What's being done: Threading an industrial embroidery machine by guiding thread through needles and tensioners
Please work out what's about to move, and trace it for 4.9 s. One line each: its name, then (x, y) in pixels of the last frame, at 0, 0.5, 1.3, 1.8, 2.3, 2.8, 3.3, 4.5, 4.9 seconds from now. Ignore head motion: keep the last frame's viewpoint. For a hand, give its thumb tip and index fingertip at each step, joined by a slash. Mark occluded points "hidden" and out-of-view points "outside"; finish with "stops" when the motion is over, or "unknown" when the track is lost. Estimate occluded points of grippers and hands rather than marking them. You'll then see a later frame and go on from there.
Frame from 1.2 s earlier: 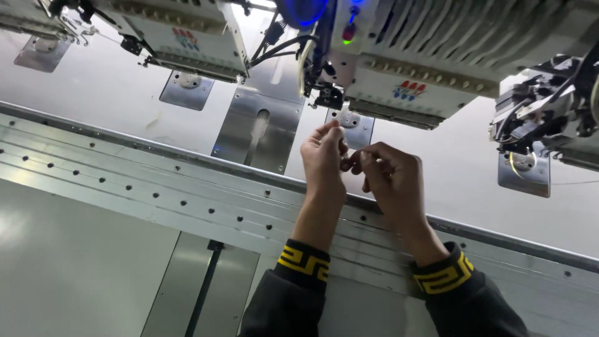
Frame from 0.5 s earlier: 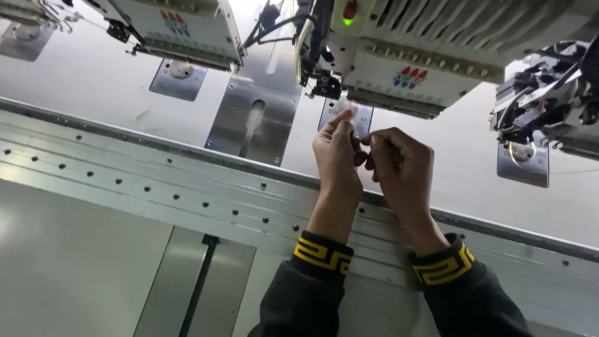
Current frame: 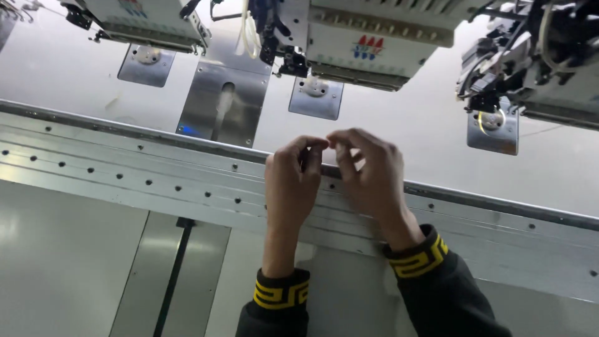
thin pale yellow thread: (482, 124) (482, 124) (481, 126) (452, 117) (442, 117) (435, 106) (429, 111) (419, 113) (414, 96)
left hand: (319, 146)/(329, 143) (364, 244)/(376, 240) (490, 137)/(471, 137) (446, 124)/(444, 124) (441, 130)/(440, 132) (451, 115)/(448, 122) (462, 118)/(461, 129) (456, 115)/(456, 127) (433, 108)/(435, 120)
right hand: (337, 141)/(327, 139) (395, 205)/(374, 203) (514, 172)/(508, 152) (516, 152)/(510, 139) (486, 120)/(463, 130) (482, 116)/(465, 125) (479, 116)/(463, 127) (512, 117)/(494, 127) (489, 119)/(480, 120)

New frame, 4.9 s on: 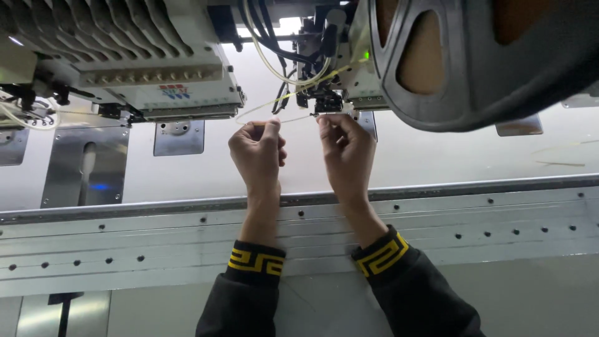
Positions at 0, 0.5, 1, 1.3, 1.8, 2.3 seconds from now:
thin pale yellow thread: (249, 114) (255, 107) (253, 101) stops
left hand: (276, 120)/(282, 130) (279, 115)/(285, 122) (280, 110)/(285, 115) (280, 108)/(282, 111) stops
right hand: (322, 119)/(318, 121) (312, 139)/(303, 120) (314, 140)/(311, 111) stops

